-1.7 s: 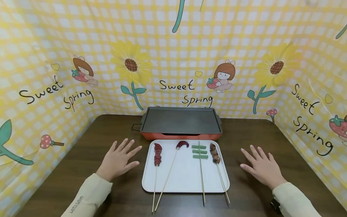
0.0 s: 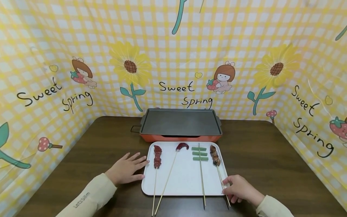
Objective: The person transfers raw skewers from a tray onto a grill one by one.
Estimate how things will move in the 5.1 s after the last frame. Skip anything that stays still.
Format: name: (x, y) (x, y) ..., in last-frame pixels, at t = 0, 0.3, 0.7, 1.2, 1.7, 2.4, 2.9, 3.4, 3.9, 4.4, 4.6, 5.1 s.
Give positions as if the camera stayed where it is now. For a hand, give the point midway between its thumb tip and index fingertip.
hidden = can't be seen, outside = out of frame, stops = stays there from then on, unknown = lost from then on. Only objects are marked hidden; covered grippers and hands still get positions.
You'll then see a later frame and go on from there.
brown meat skewer: (216, 160) (216, 159) (216, 161) (214, 158) (213, 156) (212, 151) (214, 136) (210, 124) (208, 116) (207, 117) stops
right hand: (216, 188) (216, 189) (217, 191) (217, 191) (217, 188) (216, 183) (214, 165) (207, 149) (205, 140) stops

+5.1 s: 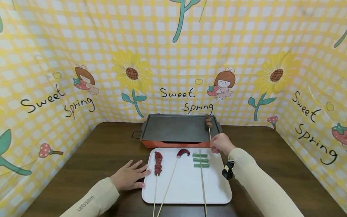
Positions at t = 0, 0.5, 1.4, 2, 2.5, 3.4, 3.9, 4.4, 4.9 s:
green vegetable skewer: (201, 165) (201, 165) (201, 165) (201, 165) (201, 165) (201, 164) (200, 162) (194, 160) (193, 157)
right hand: (204, 145) (205, 143) (205, 146) (202, 165) (199, 187) (198, 197) (198, 197) (197, 198) (196, 194)

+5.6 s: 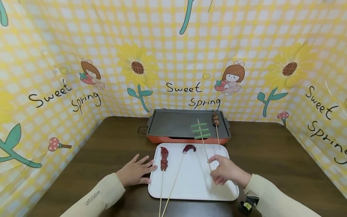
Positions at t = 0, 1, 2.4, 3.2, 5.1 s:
green vegetable skewer: (202, 135) (203, 110) (200, 118) (200, 122) (200, 121)
right hand: (202, 169) (198, 136) (193, 138) (193, 140) (159, 213)

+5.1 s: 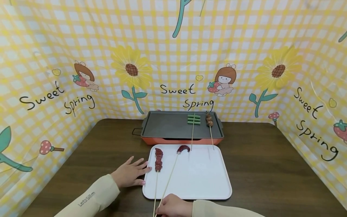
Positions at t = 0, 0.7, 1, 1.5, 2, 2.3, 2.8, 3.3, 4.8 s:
curved dark red tentacle skewer: (181, 150) (180, 149) (171, 149) (165, 145) (164, 144) (160, 146) (155, 140) (161, 123) (176, 108)
right hand: (153, 214) (156, 213) (160, 216) (168, 216) (184, 212) (191, 206) (193, 198) (188, 178) (164, 150)

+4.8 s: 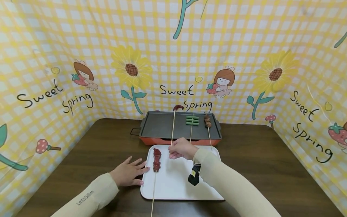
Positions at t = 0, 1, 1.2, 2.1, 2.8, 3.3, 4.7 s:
curved dark red tentacle skewer: (176, 108) (178, 118) stops
right hand: (162, 150) (160, 158) (159, 157) (158, 160) (150, 194) (146, 210) (146, 208)

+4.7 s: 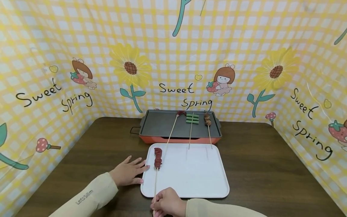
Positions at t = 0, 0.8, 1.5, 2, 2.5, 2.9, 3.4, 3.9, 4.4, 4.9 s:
red meat skewer: (158, 162) (153, 151) (154, 134) (157, 126) (161, 118) (163, 113) (164, 114) (164, 119) (167, 121) (169, 120)
right hand: (146, 207) (145, 197) (146, 177) (148, 165) (150, 154) (150, 145) (151, 143) (151, 144) (153, 145) (150, 147)

